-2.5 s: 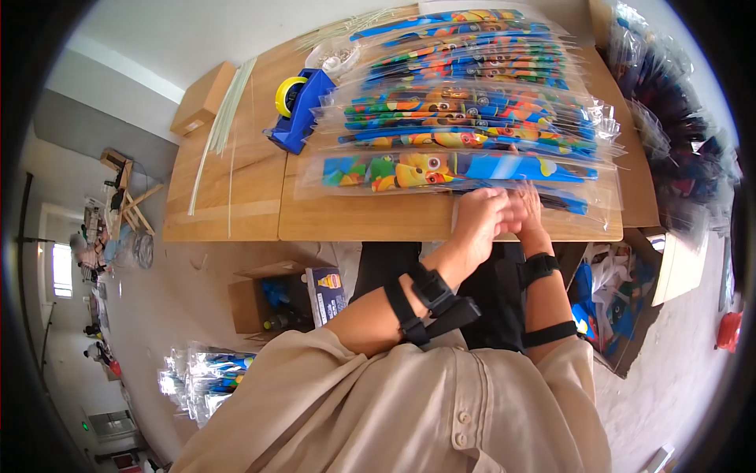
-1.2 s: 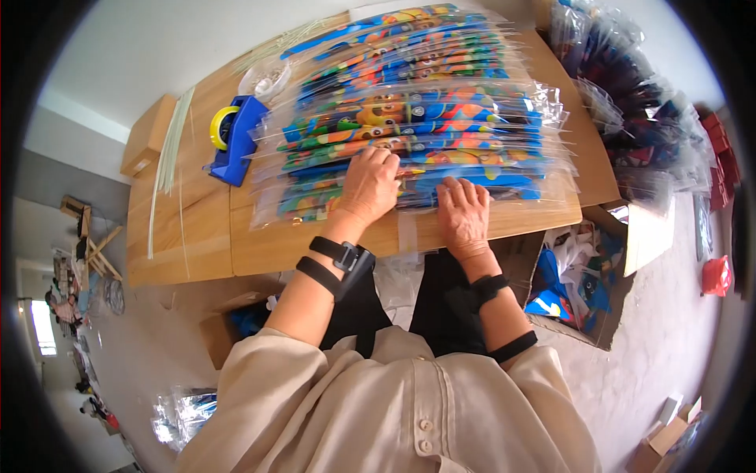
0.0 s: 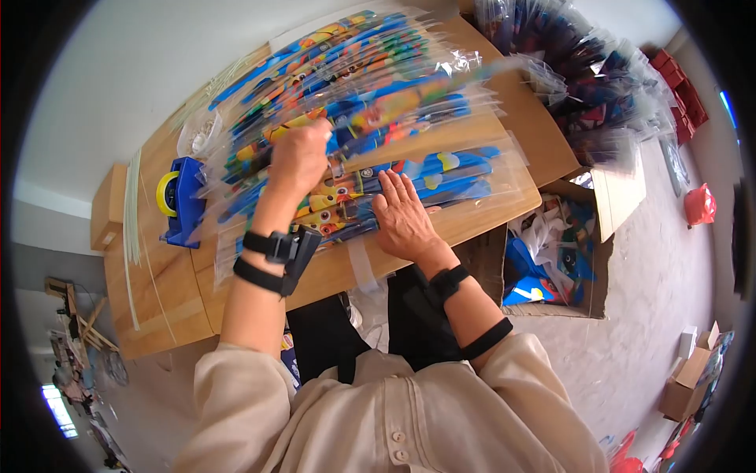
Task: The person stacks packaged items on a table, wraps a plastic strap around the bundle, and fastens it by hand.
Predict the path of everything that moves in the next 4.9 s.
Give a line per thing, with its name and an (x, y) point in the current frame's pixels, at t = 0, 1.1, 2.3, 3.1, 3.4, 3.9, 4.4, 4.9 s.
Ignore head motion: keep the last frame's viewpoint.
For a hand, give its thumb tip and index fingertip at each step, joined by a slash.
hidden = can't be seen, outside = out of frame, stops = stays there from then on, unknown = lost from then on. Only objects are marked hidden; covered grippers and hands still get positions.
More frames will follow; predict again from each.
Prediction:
bunch of colorful packaged kites: (360, 219) (360, 219) (360, 219) (356, 195) (347, 173) (352, 203) (358, 220) (364, 231)
left hand: (322, 136)/(326, 135) (351, 195)/(354, 189) (302, 135)/(288, 125) (339, 224)/(342, 181) (330, 193)/(326, 157) (337, 216)/(337, 212) (355, 228)/(349, 203) (344, 229)/(337, 228)
right hand: (382, 220)/(383, 201) (380, 220)/(381, 201) (377, 228)/(369, 194) (371, 206)/(374, 200) (372, 180)/(368, 165) (380, 225)/(381, 211) (375, 244)/(378, 237) (378, 241)/(375, 225)

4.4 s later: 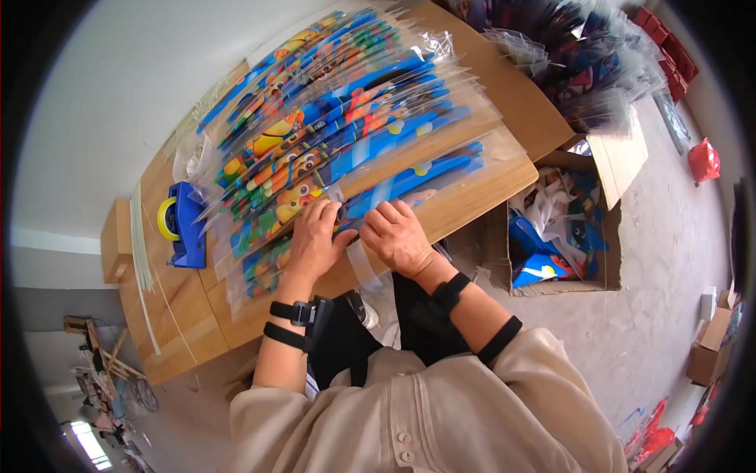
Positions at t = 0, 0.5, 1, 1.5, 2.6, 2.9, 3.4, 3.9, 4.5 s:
bunch of colorful packaged kites: (331, 176) (331, 176) (328, 172) (328, 164) (328, 166) (305, 156) (356, 210) (362, 201) hidden
bunch of colorful packaged kites: hidden hidden hidden hidden hidden hidden (321, 162) (326, 155) (357, 192)
left hand: (349, 228)/(339, 204) (337, 231)/(331, 231) (311, 174)/(310, 171) (322, 172)/(323, 167) (319, 177)/(317, 173) (287, 170)/(291, 168) (352, 216)/(352, 205) (323, 143)/(316, 146) (346, 192)/(346, 190)
right hand: (369, 241)/(372, 234) (372, 238)/(366, 223) (370, 227)/(365, 211) (371, 226)/(366, 211) (370, 229)/(365, 216) (368, 228)/(363, 215) (367, 229)/(366, 219) (373, 228)/(368, 215) (373, 231)/(365, 209)

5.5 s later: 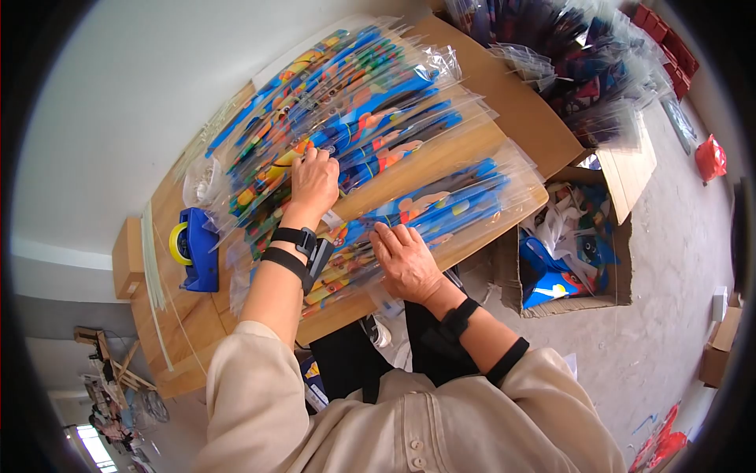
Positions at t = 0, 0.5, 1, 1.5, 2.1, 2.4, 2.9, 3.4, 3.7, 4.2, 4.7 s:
bunch of colorful packaged kites: (339, 173) (361, 229) (363, 220) hidden hidden hidden hidden hidden hidden hidden hidden
bunch of colorful packaged kites: hidden (341, 184) (349, 171) (363, 194) (363, 208) (363, 208) (363, 208) hidden hidden hidden hidden
bunch of colorful packaged kites: hidden hidden hidden (342, 158) (342, 158) (341, 152) (339, 162) (358, 210) (353, 198) stops
bunch of colorful packaged kites: hidden hidden hidden hidden hidden hidden hidden (338, 159) (338, 159) (341, 165) (314, 145)
left hand: (330, 172)/(329, 169) (359, 245)/(354, 247) (346, 183)/(343, 174) (346, 197)/(343, 195) (345, 206)/(340, 192) (333, 177)/(330, 174) (335, 182)/(327, 173) (343, 237)/(345, 236) (333, 228)/(332, 221) (340, 187)/(324, 163) (302, 151)/(306, 142)
right hand: (387, 265)/(376, 232) (386, 267)/(377, 237) (382, 260)/(377, 240) (378, 254)/(375, 233) (382, 268)/(366, 216) (381, 272)/(366, 217) (380, 273)/(365, 217) (383, 272)/(374, 238) (376, 258)/(367, 232) (370, 259)/(350, 213) (374, 252)/(351, 216)

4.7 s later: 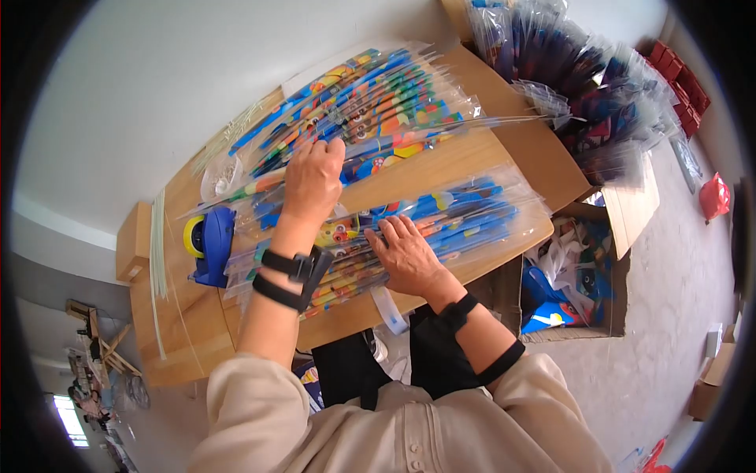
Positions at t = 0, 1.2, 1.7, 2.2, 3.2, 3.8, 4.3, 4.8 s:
bunch of colorful packaged kites: (345, 160) (363, 241) (377, 233) (377, 233) hidden hidden hidden hidden
bunch of colorful packaged kites: hidden (336, 178) (351, 174) (339, 168) (371, 212) (375, 201) stops
bunch of colorful packaged kites: hidden hidden hidden hidden (349, 139) (345, 137) (339, 132) (353, 161)
left hand: (334, 163)/(339, 155) (359, 229)/(346, 233) (347, 200)/(343, 185) (330, 183)/(327, 173) (352, 233)/(355, 209) (335, 160)/(329, 138) (334, 147)/(330, 130) (345, 189)/(339, 144)

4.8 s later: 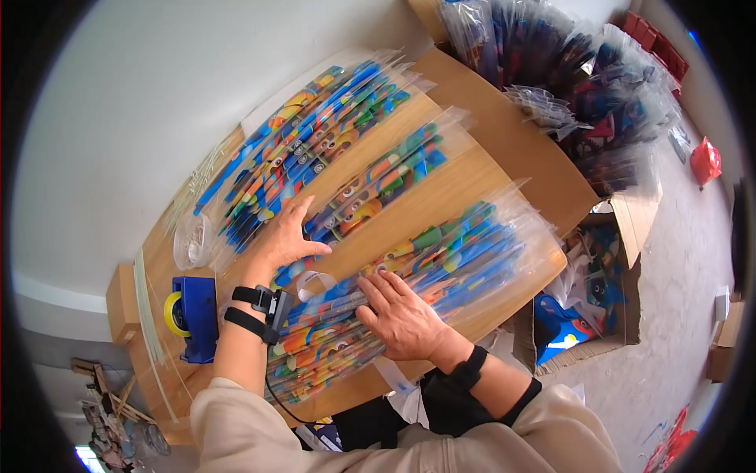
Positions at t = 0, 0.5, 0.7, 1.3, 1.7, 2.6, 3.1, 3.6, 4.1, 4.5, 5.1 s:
bunch of colorful packaged kites: (330, 220) (332, 225) (332, 226) (306, 218) (338, 292) (348, 268) (348, 268) (348, 268) hidden hidden hidden
bunch of colorful packaged kites: hidden hidden hidden (305, 163) (305, 163) (299, 159) (328, 194) (331, 195) (322, 240) (335, 278) (348, 256)
left hand: (326, 250)/(310, 196) (329, 227)/(317, 201) (323, 234)/(311, 210) (293, 234)/(294, 223) (321, 311)/(331, 286) (287, 178)/(286, 166) (319, 227)/(305, 188) (330, 227)/(309, 177) (291, 258)/(302, 246) (315, 301)/(324, 281) (291, 182)/(289, 179)
right hand: (384, 333)/(370, 308) (385, 336)/(370, 309) (385, 334)/(371, 309) (381, 331)/(369, 308) (374, 334)/(366, 312) (371, 325)/(358, 304) (372, 329)/(360, 305) (375, 329)/(359, 305) (369, 328)/(356, 304) (365, 340)/(349, 312) (359, 335)/(344, 306)

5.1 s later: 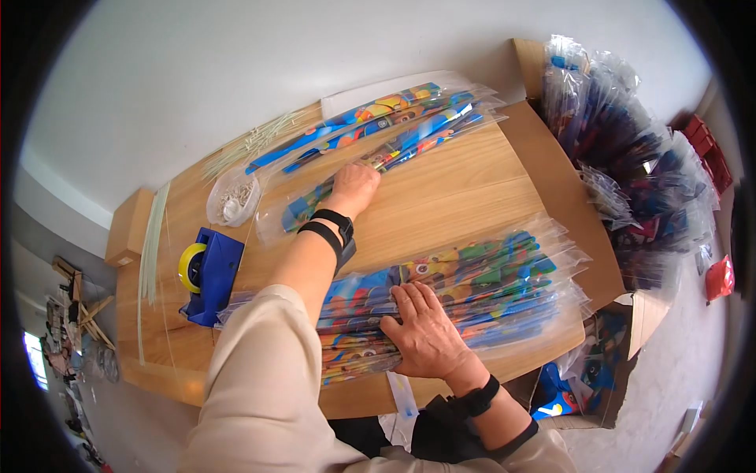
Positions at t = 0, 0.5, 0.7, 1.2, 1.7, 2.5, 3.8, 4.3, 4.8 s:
bunch of colorful packaged kites: (370, 167) (400, 98) (388, 84) (391, 202) (385, 207) (401, 232) (394, 246) (394, 248) (396, 233)
left hand: (363, 181)/(361, 176) (388, 118)/(384, 114) (389, 106)/(381, 96) (452, 227)/(449, 229) (368, 216)/(385, 191) (392, 259)/(393, 204) (377, 263)/(394, 221) (392, 241)/(387, 237) (391, 237)/(387, 227)

